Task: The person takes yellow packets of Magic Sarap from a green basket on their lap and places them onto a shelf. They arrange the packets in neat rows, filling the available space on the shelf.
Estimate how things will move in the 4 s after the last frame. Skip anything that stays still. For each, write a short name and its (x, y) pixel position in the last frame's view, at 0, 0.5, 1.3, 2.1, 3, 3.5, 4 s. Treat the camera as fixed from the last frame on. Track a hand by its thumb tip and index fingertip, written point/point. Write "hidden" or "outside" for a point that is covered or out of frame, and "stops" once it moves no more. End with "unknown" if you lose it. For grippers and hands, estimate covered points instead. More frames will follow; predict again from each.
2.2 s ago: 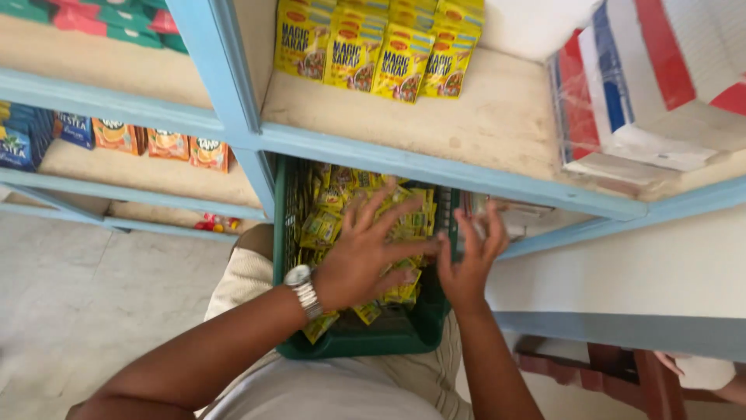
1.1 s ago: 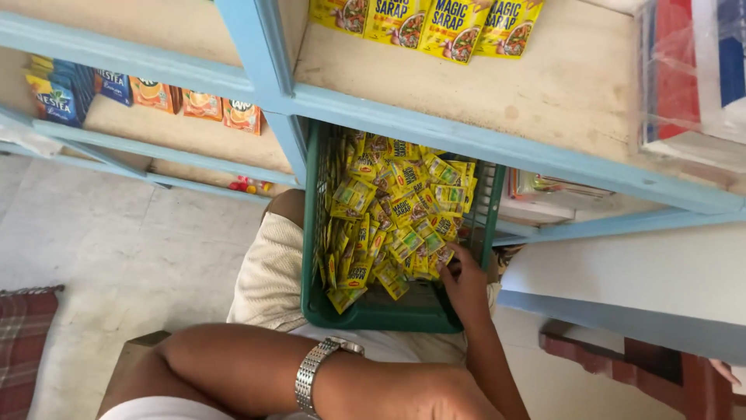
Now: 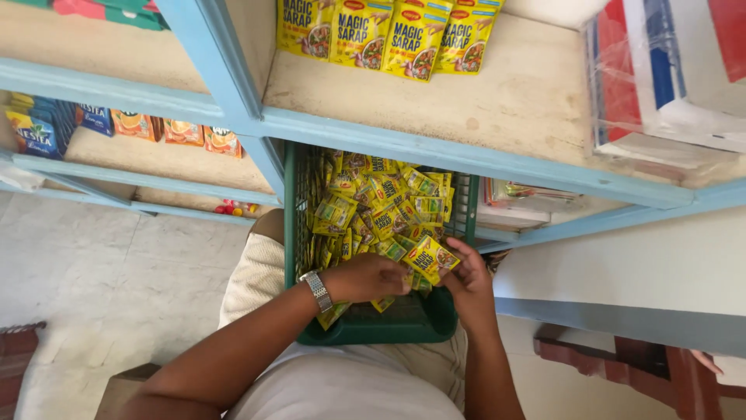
yellow Magic Sarap packet: (430, 259) (434, 257) (441, 252) (496, 154) (457, 68) (450, 62) (450, 63)
left hand: (407, 294)/(410, 286) (418, 252)/(418, 249) (413, 246)/(417, 234) (434, 187)/(456, 136) (458, 131)/(445, 94) (462, 132)/(438, 97) (459, 132)/(437, 95)
right hand: (440, 269)/(448, 240) (429, 267)/(432, 258) (441, 261)/(440, 254) (495, 159)/(501, 151) (473, 84)/(476, 79) (467, 84)/(481, 44) (466, 85)/(484, 29)

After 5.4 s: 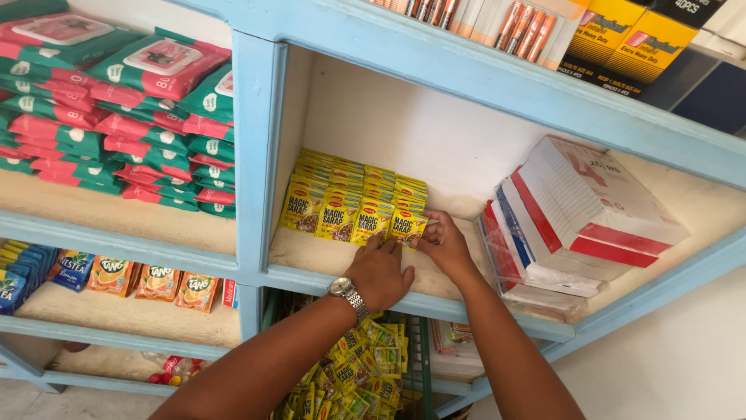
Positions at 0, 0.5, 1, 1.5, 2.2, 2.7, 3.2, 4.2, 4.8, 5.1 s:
left hand: (412, 270)/(396, 250) (413, 270)/(394, 252) (413, 269)/(396, 253) (415, 271)/(405, 256) (395, 326)/(415, 310) (387, 401)/(395, 360) (365, 407)/(374, 375) (374, 382)/(379, 362) (377, 372)/(373, 361) (368, 366)/(367, 357)
right hand: (412, 241)/(422, 215) (413, 241)/(424, 218) (412, 245)/(425, 219) (422, 246)/(437, 222) (426, 324)/(444, 296) (393, 403)/(412, 368) (386, 409)/(401, 367) (400, 390)/(400, 385) (399, 389)/(404, 366) (393, 397)/(395, 376)

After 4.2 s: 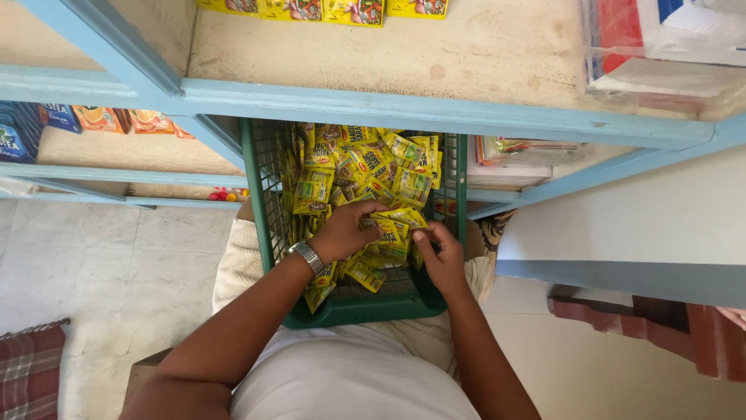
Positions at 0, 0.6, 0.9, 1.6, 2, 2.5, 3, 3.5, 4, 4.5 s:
yellow Magic Sarap packet: (390, 229) (386, 223) (382, 219) (390, 230) (399, 226) (411, 214) (453, 181) (514, 36) outside outside
left hand: (381, 233)/(387, 210) (384, 223)/(383, 208) (375, 214)/(377, 202) (377, 219)/(381, 224) (382, 227)/(385, 217) (384, 227)/(386, 217) (400, 219)/(413, 173) (460, 145)/(471, 44) (491, 57)/outside (508, 1)/outside
right hand: (415, 235)/(417, 229) (412, 238)/(419, 213) (403, 247)/(406, 226) (404, 243)/(408, 232) (412, 240)/(413, 231) (422, 232)/(428, 218) (472, 197)/(480, 185) (521, 76)/(533, 69) outside outside

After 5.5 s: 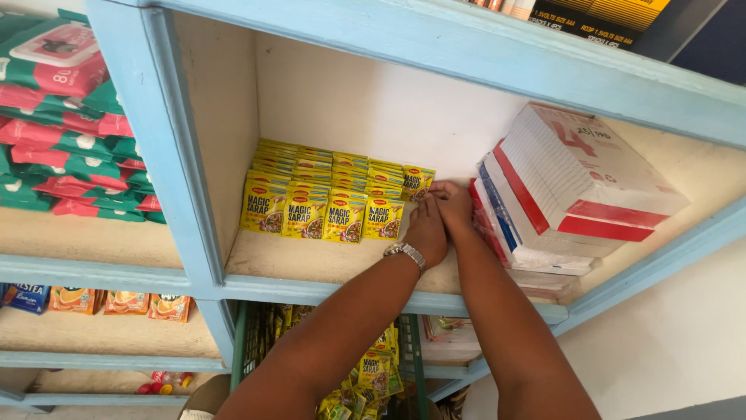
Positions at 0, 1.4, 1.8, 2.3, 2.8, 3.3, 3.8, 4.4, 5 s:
yellow Magic Sarap packet: hidden hidden hidden hidden hidden hidden (341, 410) (349, 397) (360, 398)
left hand: (441, 230)/(425, 194) (440, 232)/(425, 195) (440, 235)/(425, 196) (441, 241)/(433, 209) (422, 315)/(442, 284) (351, 402)/(359, 371) (333, 419)/(341, 386) (344, 405)/(344, 384) (354, 416)/(356, 395)
right hand: (427, 194)/(429, 188) (428, 193)/(430, 185) (428, 195)/(432, 186) (438, 205)/(444, 189) (449, 276)/(451, 255) (377, 405)/(380, 376) outside/(364, 404) (358, 417)/(366, 399) (363, 418)/(366, 401)

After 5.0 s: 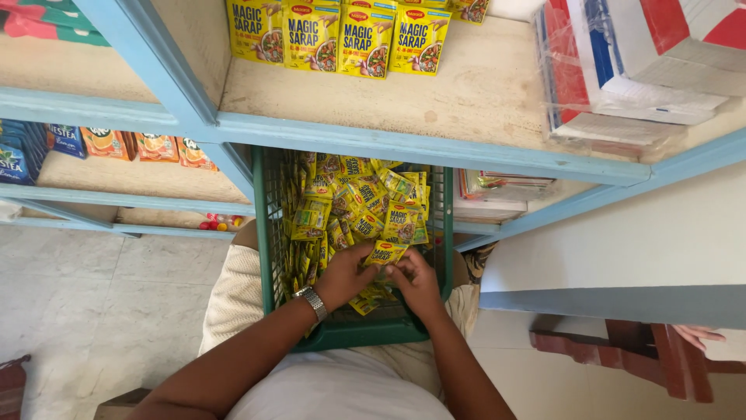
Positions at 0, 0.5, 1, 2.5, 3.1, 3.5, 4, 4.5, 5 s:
yellow Magic Sarap packet: (386, 253) (381, 254) (388, 254) (476, 114) (468, 45) (468, 16) (472, 1) outside outside
left hand: (378, 268)/(381, 250) (374, 262)/(374, 250) (379, 269)/(381, 247) (450, 202)/(447, 126) (468, 114)/(462, 81) (481, 83)/(471, 54) (479, 82)/(469, 39) (487, 73)/(471, 33) (489, 73)/(469, 28)
right hand: (389, 269)/(392, 255) (387, 271)/(391, 255) (400, 262)/(403, 250) (492, 130)/(500, 119) (488, 62)/(500, 53) (483, 40)/(493, 32) (483, 29)/(493, 22) (478, 20)/(491, 13) (475, 24)/(491, 3)

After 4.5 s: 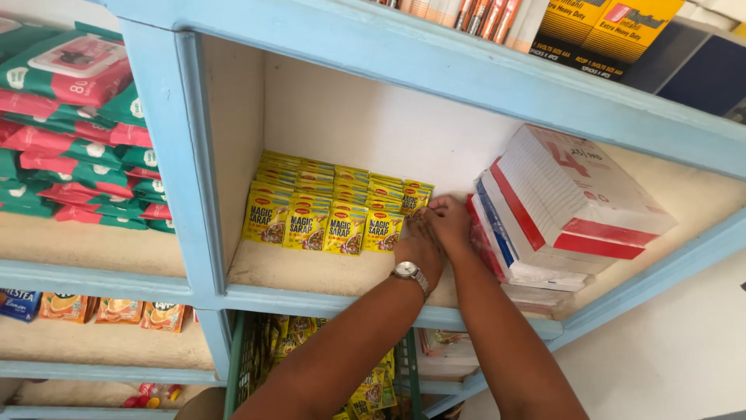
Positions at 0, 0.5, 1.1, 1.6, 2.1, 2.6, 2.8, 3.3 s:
yellow Magic Sarap packet: hidden hidden hidden hidden hidden (309, 380) (329, 390) (369, 410)
left hand: (433, 244)/(417, 218) (434, 245)/(416, 215) (429, 246)/(420, 224) (459, 280)/(464, 273) (364, 397)/(373, 380) outside/(320, 399) outside/(332, 414) (327, 414)/(340, 386)
right hand: (422, 210)/(430, 206) (420, 212)/(429, 199) (430, 212)/(439, 194) (469, 254)/(468, 240) (392, 385)/(399, 365) outside/(355, 413) outside/(359, 408) (380, 411)/(389, 391)

